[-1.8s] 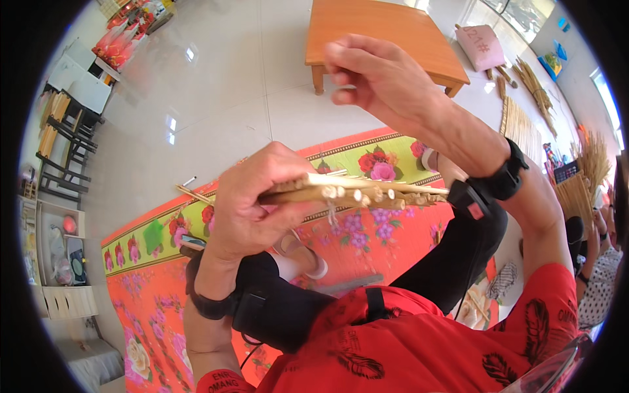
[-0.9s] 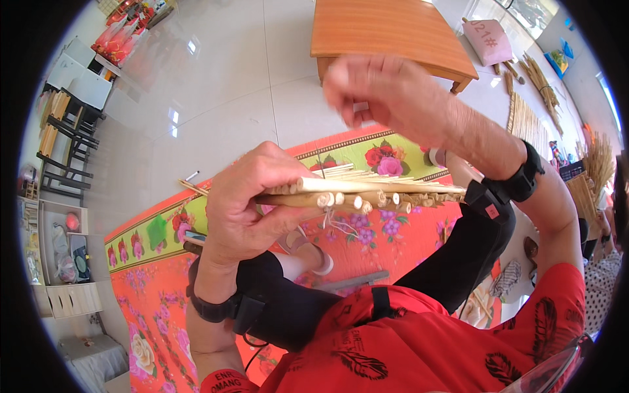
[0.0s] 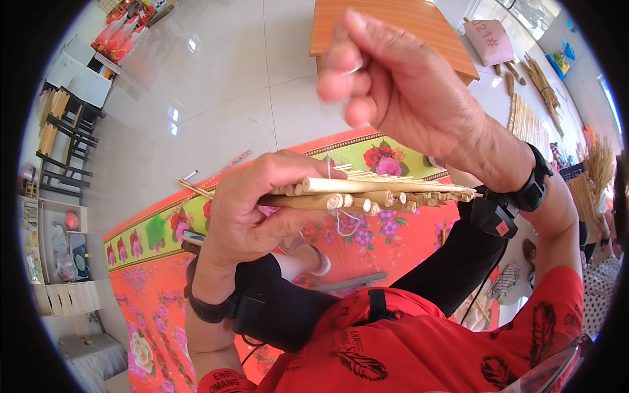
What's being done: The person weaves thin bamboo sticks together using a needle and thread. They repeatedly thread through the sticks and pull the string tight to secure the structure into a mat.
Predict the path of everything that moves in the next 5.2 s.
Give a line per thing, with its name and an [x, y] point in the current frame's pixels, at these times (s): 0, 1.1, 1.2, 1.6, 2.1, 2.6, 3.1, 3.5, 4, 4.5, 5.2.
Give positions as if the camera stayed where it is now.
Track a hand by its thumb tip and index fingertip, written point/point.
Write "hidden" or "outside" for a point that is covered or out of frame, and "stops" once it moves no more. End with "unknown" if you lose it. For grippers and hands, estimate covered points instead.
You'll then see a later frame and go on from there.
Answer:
bamboo stick mat: [366, 190] [368, 185] [369, 184] [368, 188] [371, 186] [363, 225] [337, 241] [328, 241] stops
needle with white thread: [352, 69] [352, 76] [354, 74] [357, 73] [355, 77] [397, 132] [368, 272] [359, 289] stops
left hand: [322, 209]/[313, 178] [330, 202]/[325, 172] [333, 202]/[327, 171] [329, 209]/[325, 176] [328, 206]/[325, 174] [331, 280]/[342, 269] [332, 317]/[334, 312] [333, 325]/[338, 325] [332, 325]/[339, 324] [337, 324]/[340, 322] [339, 325]/[337, 321]
right hand: [358, 10]/[353, 45] [358, 82]/[363, 74] [359, 82]/[365, 74] [360, 80]/[365, 76] [361, 84]/[367, 76] [385, 112]/[383, 114] [390, 291]/[384, 279] [388, 286]/[375, 274] [380, 288]/[363, 279] [383, 283]/[372, 272] [382, 286]/[372, 273]

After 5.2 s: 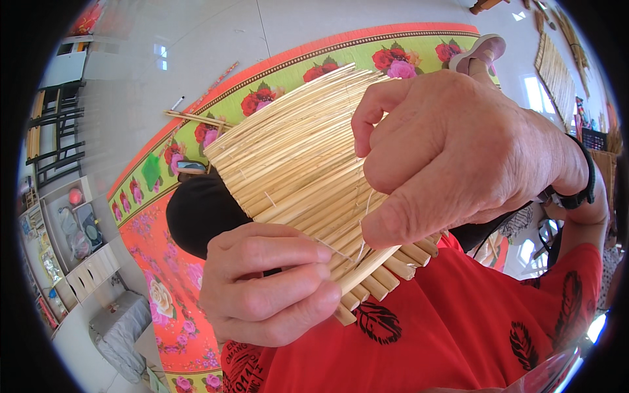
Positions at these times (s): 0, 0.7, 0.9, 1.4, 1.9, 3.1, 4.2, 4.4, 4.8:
bamboo stick mat: [316, 171] [354, 110] [361, 17] [340, 1] [299, 86] [276, 114] [279, 129] [281, 129] [286, 131]
needle with white thread: [362, 251] [325, 79] outside outside outside [312, 18] hidden hidden hidden
left hand: [337, 288]/[333, 291] [271, 145]/[242, 78] [309, 27]/outside [288, 25]/outside [242, 74]/[256, 3] [228, 99]/[248, 22] [245, 119]/[231, 39] [248, 118]/[234, 38] [256, 119]/[239, 36]
right hand: [399, 246]/[385, 224] [348, 61]/[321, 66] outside outside [357, 2]/outside [345, 4]/[286, 15] [283, 29]/[268, 34] [312, 15]/[304, 20] [285, 23]/[289, 22]

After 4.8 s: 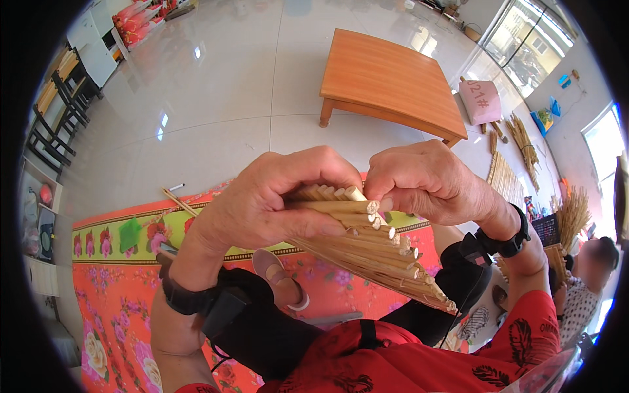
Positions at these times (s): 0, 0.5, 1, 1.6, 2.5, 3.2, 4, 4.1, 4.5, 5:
bamboo stick mat: [360, 248] [356, 248] [339, 213] [391, 241] [403, 251] [399, 252] [405, 247] [405, 246] [403, 244] [400, 242]
needle with white thread: hidden [379, 192] hidden hidden [410, 272] [409, 273] [439, 282] [442, 280] [436, 295] [431, 310]
left hand: [342, 239]/[347, 195] [338, 229]/[343, 189] [316, 167]/[319, 133] [394, 272]/[405, 257] [413, 295]/[419, 287] [395, 297]/[422, 287] [392, 288]/[418, 273] [393, 289]/[419, 274] [402, 287]/[416, 282] [406, 292]/[417, 287]
right hand: [377, 203]/[372, 199] [363, 234]/[364, 158] [381, 150]/[377, 99] [429, 290]/[425, 276] [414, 304]/[407, 292] [414, 304]/[409, 295] [448, 290]/[452, 279] [443, 299]/[451, 280] [441, 298]/[430, 304] [453, 286]/[448, 299]

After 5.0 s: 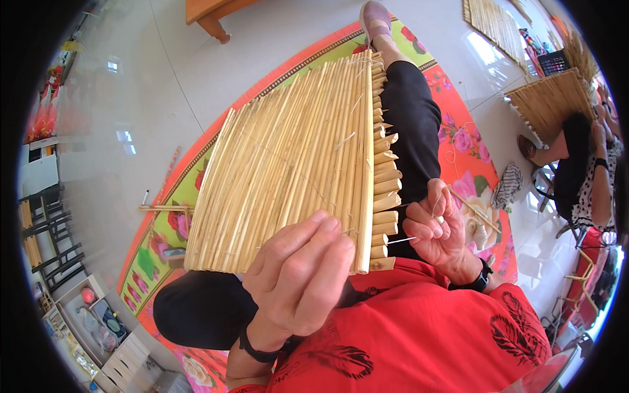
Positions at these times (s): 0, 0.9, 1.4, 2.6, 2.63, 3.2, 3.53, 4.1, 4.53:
bamboo stick mat: [295, 169] [235, 106] [197, 109] [178, 91] [177, 91] [176, 94] [176, 92] [239, 120] [288, 157]
needle with white thread: [418, 234] [424, 204] [473, 133] [153, 143] [153, 144] [148, 150] [151, 149] [256, 183] hidden
left hand: [343, 243]/[348, 241] [199, 176]/[166, 151] [155, 159]/[122, 132] [131, 159]/[104, 129] [132, 159]/[104, 129] [132, 159]/[104, 129] [136, 160]/[105, 132] [239, 184]/[201, 167] [327, 234]/[331, 221]
right hand: [448, 186]/[443, 211] [435, 210]/[425, 216] [492, 134]/[489, 134] [193, 153]/[155, 138] [194, 153]/[155, 138] [192, 158]/[145, 143] [194, 158]/[150, 143] [278, 199]/[248, 177] [380, 229]/[365, 223]

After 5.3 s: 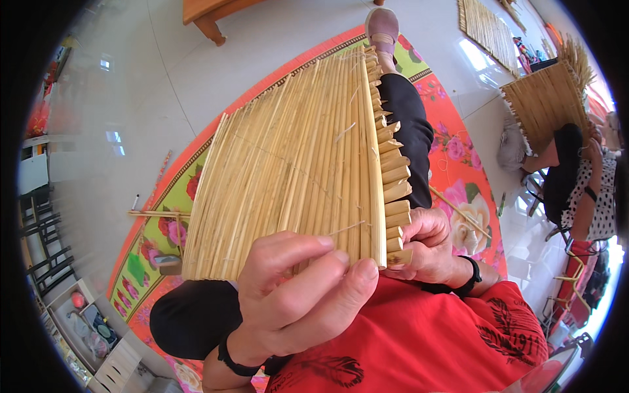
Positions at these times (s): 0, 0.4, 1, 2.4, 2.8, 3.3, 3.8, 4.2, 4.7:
bamboo stick mat: [300, 172] [299, 174] [300, 172] [271, 111] [236, 104] [236, 100] [237, 101] [237, 101] [297, 128]
needle with white thread: hidden hidden hidden [375, 232] [219, 201] [212, 191] [212, 191] [212, 190] hidden
left hand: [349, 267]/[372, 266] [351, 267]/[369, 271] [354, 266]/[369, 271] [202, 221]/[147, 207] [176, 206]/[124, 186] [181, 210]/[129, 189] [183, 209]/[134, 189] [183, 211]/[134, 189] [315, 236]/[302, 229]
right hand: [385, 254]/[383, 247] [394, 249]/[392, 249] [392, 245]/[389, 246] [384, 239]/[385, 245] [268, 224]/[238, 203] [250, 219]/[222, 189] [252, 215]/[222, 189] [255, 203]/[214, 179] [351, 232]/[332, 221]

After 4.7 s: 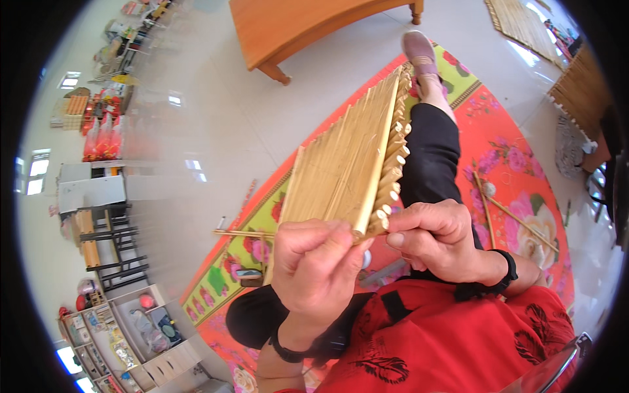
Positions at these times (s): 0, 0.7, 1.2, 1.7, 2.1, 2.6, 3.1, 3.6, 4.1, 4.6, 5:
bamboo stick mat: [344, 162] [352, 182] [350, 183] [349, 184] [348, 185] [349, 183] [318, 197] [264, 262] [250, 251] [259, 245] [250, 250]
needle with white thread: hidden hidden hidden hidden hidden [395, 223] [314, 224] [268, 253] [261, 227] [271, 235] [279, 240]
left hand: [363, 240]/[348, 231] [389, 259]/[392, 254] [392, 260]/[392, 257] [394, 256]/[396, 253] [392, 253]/[393, 247] [390, 246]/[391, 245] [331, 251]/[317, 251] [280, 275]/[254, 264] [281, 269]/[253, 251] [275, 269]/[261, 257] [296, 281]/[280, 270]
right hand: [391, 238]/[375, 228] [426, 246]/[420, 246] [422, 240]/[419, 244] [422, 237]/[420, 236] [423, 234]/[424, 228] [422, 238]/[428, 229] [452, 209]/[440, 186] [271, 261]/[280, 253] [255, 245]/[274, 244] [241, 177]/[251, 172] [283, 237]/[290, 236]

